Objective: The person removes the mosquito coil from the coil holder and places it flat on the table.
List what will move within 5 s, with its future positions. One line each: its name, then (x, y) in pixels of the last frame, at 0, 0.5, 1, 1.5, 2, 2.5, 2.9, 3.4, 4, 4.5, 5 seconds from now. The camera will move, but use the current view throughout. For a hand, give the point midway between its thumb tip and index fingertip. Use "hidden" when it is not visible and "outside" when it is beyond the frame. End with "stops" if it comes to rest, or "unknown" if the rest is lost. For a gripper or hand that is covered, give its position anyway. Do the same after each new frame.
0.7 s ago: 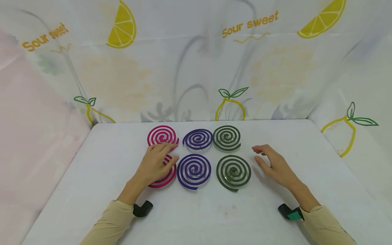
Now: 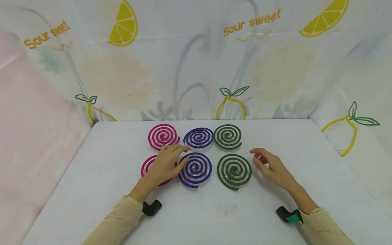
left hand: (186, 155) (197, 157) (212, 158) (219, 159) (220, 158) (220, 159) (220, 160) (220, 161) (220, 158) stops
right hand: (249, 157) (246, 159) (242, 161) (242, 162) (242, 162) (242, 164) (242, 164) (242, 163) (243, 163) (245, 160) (249, 158)

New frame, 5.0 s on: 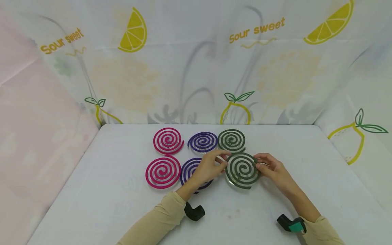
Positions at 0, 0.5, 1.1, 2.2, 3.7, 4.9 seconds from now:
green mosquito coil: (243, 169) (244, 167) (250, 165) (257, 162) (269, 159) (274, 162)
left hand: (226, 160) (228, 159) (232, 157) (239, 155) (251, 155) (258, 158)
right hand: (253, 162) (256, 160) (260, 158) (266, 153) (279, 151) (283, 153)

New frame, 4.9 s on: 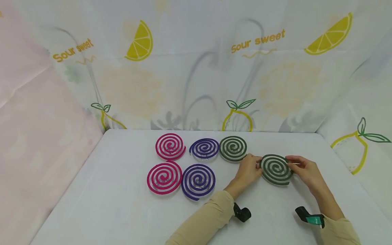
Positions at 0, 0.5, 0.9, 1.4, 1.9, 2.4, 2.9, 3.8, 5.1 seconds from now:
left hand: (259, 164) (260, 168) (259, 171) (260, 170) (259, 170) (260, 170) (261, 169) (259, 160) (233, 138)
right hand: (285, 160) (284, 163) (282, 165) (283, 166) (283, 166) (282, 167) (283, 167) (284, 161) (263, 155)

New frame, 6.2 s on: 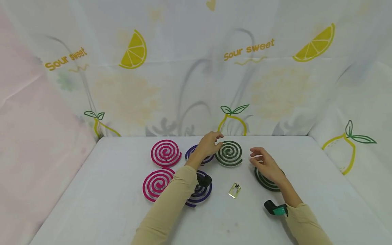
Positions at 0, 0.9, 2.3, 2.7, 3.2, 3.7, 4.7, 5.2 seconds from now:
green mosquito coil: (228, 152) (228, 152) (230, 151) (230, 151) (231, 150) (232, 150) (236, 151) (237, 151)
left hand: (220, 140) (219, 143) (219, 143) (219, 143) (220, 143) (221, 142) (224, 145) (226, 146)
right hand: (248, 155) (238, 154) (238, 153) (239, 152) (239, 152) (240, 151) (244, 151) (245, 151)

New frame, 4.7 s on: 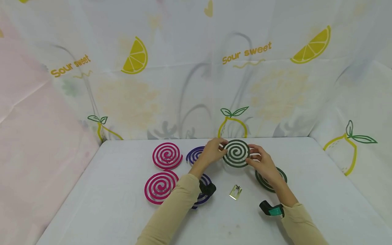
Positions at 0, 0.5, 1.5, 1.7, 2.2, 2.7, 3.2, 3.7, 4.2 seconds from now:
green mosquito coil: (236, 152) (237, 153) (241, 156) (242, 157) (245, 158) (247, 159) (250, 159) (252, 162) (254, 164)
left hand: (225, 147) (226, 148) (228, 152) (227, 152) (231, 155) (232, 155) (234, 156) (236, 159) (238, 161)
right hand: (244, 153) (245, 153) (249, 153) (251, 154) (254, 154) (256, 153) (259, 152) (261, 154) (262, 155)

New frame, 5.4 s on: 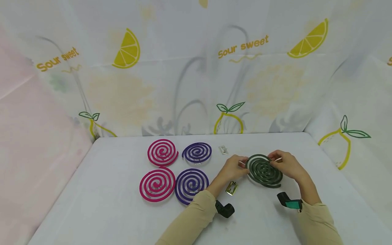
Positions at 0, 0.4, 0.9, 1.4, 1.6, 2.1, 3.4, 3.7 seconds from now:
green mosquito coil: (261, 167) (263, 169) (266, 170) (267, 171) stops
left hand: (246, 166) (248, 167) (250, 168) stops

